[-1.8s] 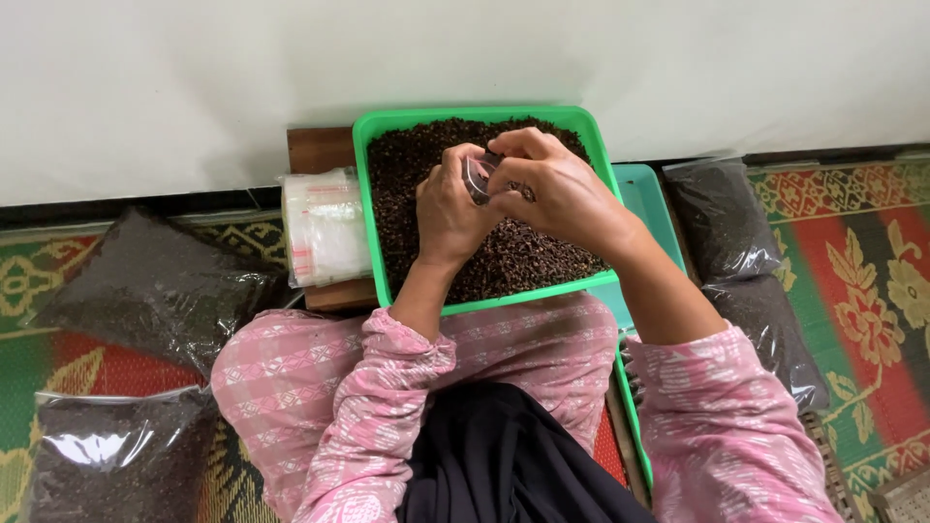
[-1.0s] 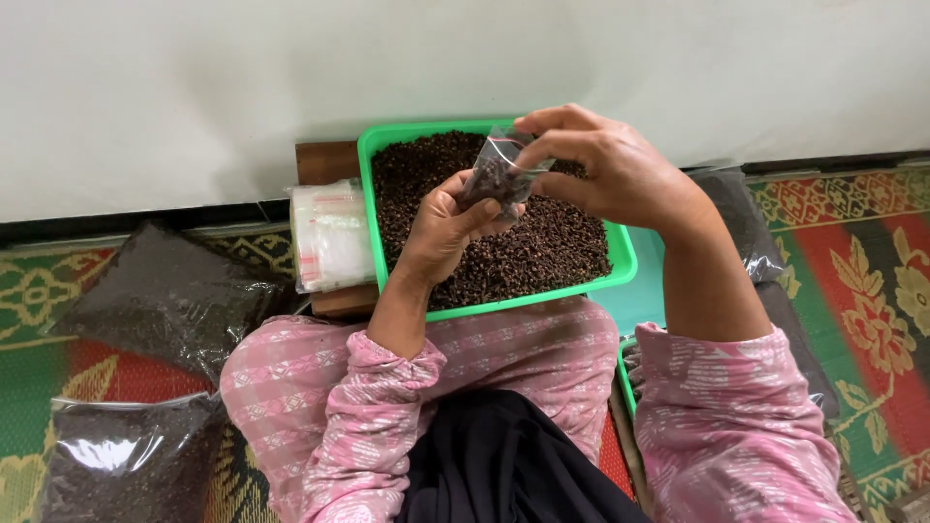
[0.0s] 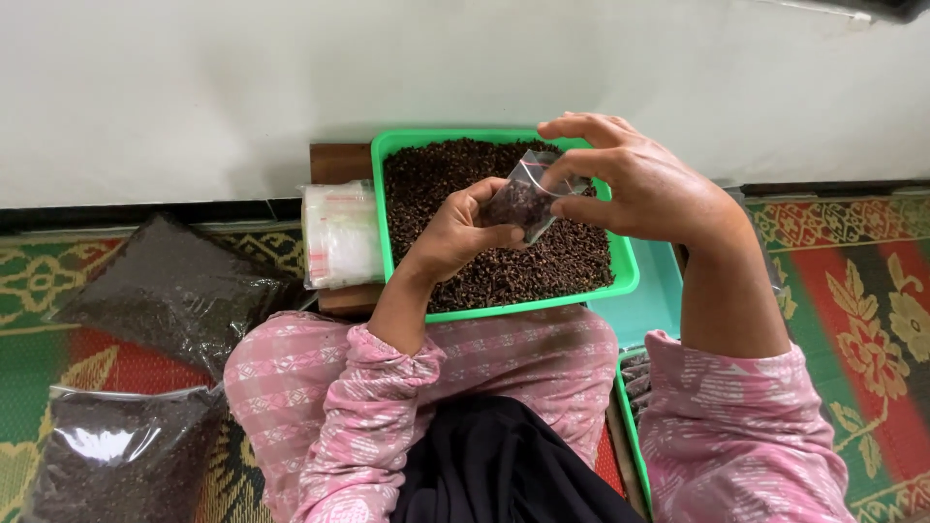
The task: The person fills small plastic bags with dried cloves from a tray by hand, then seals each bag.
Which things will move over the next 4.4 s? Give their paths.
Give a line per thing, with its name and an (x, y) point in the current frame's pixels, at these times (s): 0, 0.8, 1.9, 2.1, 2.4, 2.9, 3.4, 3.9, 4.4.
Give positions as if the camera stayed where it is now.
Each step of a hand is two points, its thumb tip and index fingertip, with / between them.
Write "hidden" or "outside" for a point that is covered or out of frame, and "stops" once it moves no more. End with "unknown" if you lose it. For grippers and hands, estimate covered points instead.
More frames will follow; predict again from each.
small clear zip bag of cloves: (527, 199) (504, 205) (521, 221) (522, 222) (519, 225) (520, 230) stops
left hand: (518, 240)/(525, 196) (529, 232)/(512, 192) (517, 203)/(518, 199) (518, 206)/(517, 204) (515, 206)/(514, 205) (518, 210)/(518, 208) (512, 217)/(510, 211) stops
right hand: (569, 213)/(553, 190) (532, 198)/(530, 191) (539, 204)/(538, 203) (539, 202)/(539, 203) (530, 215)/(530, 209) (531, 215)/(530, 212) (533, 216)/(534, 217) (524, 222)/(528, 221) (520, 224)/(523, 222)

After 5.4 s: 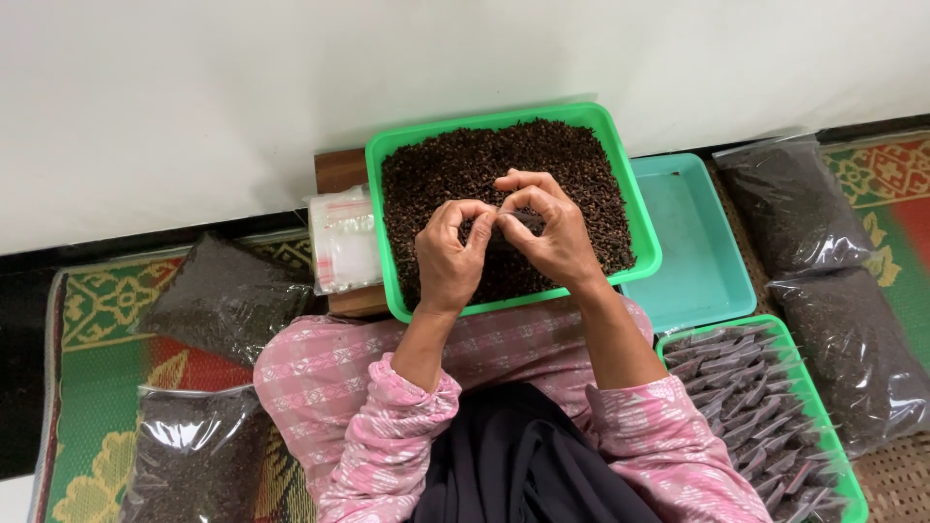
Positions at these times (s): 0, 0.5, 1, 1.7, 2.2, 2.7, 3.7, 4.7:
small clear zip bag of cloves: (509, 227) (509, 227) (511, 222) (684, 212) (624, 223) (622, 227) hidden hidden
left hand: (490, 211)/(493, 216) (496, 212)/(492, 214) (498, 201)/(495, 207) (515, 282)/(509, 254) (517, 284)/(503, 254) (511, 280)/(498, 251) (327, 262)/(337, 257) (308, 212)/(300, 202)
right hand: (499, 218)/(501, 217) (504, 218)/(508, 216) (524, 222)/(523, 192) (699, 205)/(699, 201) (628, 224)/(625, 221) (618, 244)/(644, 209) (615, 261)/(616, 253) (632, 269)/(633, 275)

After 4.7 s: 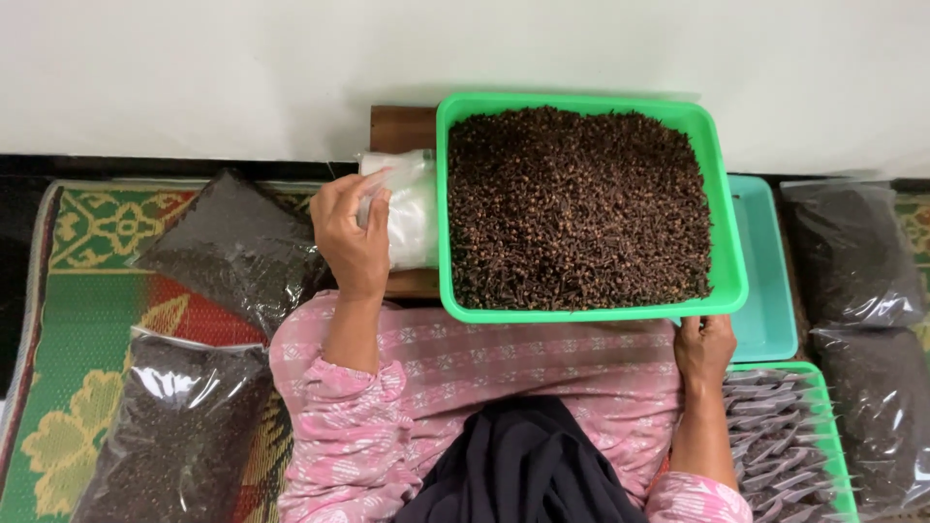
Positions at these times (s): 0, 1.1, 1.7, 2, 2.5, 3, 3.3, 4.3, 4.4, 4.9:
small clear zip bag: (395, 182) (441, 216) (602, 204) (605, 189) (601, 174) (603, 184) (602, 175) (599, 176) (596, 174) (590, 193)
left hand: (388, 187)/(385, 176) (465, 218)/(432, 225) (619, 216)/(589, 206) (603, 205)/(597, 159) (564, 163)/(580, 149) (619, 214)/(601, 131) (643, 224)/(610, 120) (626, 219)/(579, 112) (612, 216)/(583, 117) (617, 227)/(592, 187)
right hand: (692, 307)/(689, 312) (769, 318)/(799, 296) (639, 237)/(641, 210) (629, 200)/(639, 197) (634, 203)/(631, 202) (598, 211)/(612, 213) (607, 202)/(610, 201) (589, 208)/(600, 198) (581, 211)/(592, 199) (571, 242)/(575, 211)

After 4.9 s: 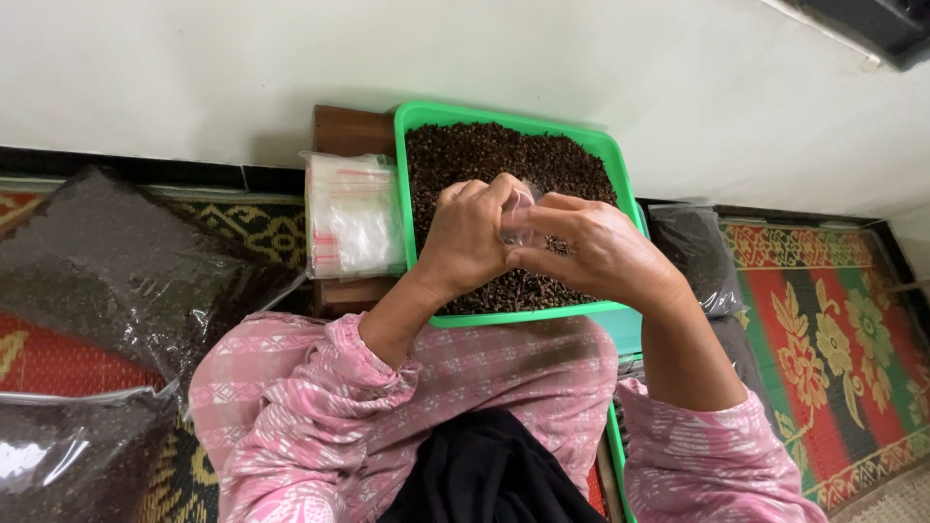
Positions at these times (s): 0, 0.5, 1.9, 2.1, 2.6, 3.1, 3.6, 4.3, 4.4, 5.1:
small clear zip bag: (520, 215) (502, 204) (498, 208) (498, 205) (532, 178) (578, 175) (524, 184) (515, 194) (515, 194) (521, 186)
left hand: (541, 246)/(517, 210) (545, 227)/(510, 201) (511, 200)/(501, 198) (527, 209)/(498, 199) (550, 227)/(518, 169) (509, 190)/(512, 100) (562, 202)/(532, 179) (548, 205)/(523, 188) (548, 206)/(523, 189) (537, 200)/(517, 192)
right hand: (512, 260)/(511, 231) (587, 284)/(585, 222) (545, 204)/(545, 190) (550, 183)/(540, 164) (567, 187)/(569, 176) (608, 175)/(615, 173) (586, 171)/(581, 139) (540, 247)/(539, 216) (544, 248)/(543, 227) (565, 192)/(563, 172)

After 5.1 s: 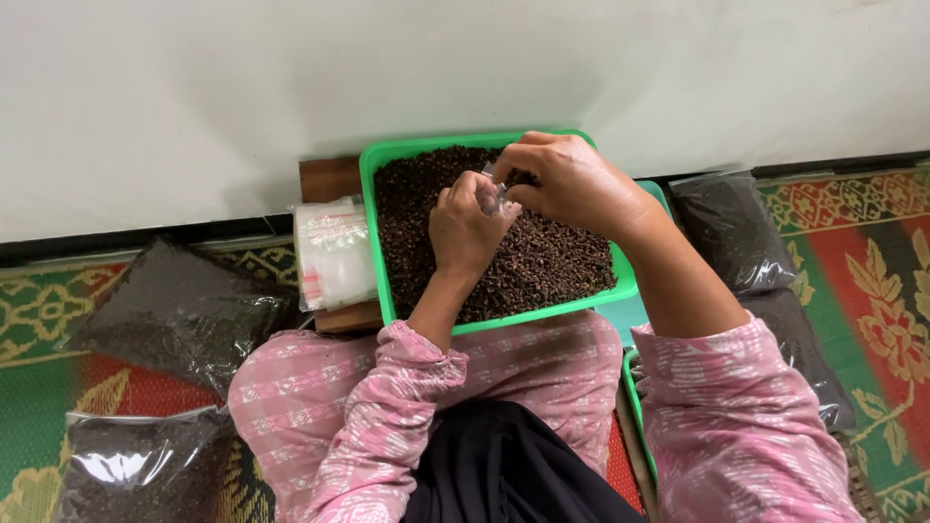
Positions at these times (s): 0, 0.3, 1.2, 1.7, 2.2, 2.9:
small clear zip bag: (493, 196) (493, 193) (513, 189) (510, 202) (527, 189) (489, 204)
left hand: (511, 206)/(488, 203) (518, 208)/(487, 199) (543, 228)/(491, 143) (536, 222)/(532, 185) (488, 179)/(490, 165) (517, 211)/(497, 187)
right hand: (512, 199)/(506, 182) (526, 173)/(510, 163) (516, 192)/(523, 194) (534, 204)/(528, 206) (549, 185)/(557, 189) (550, 174)/(540, 144)

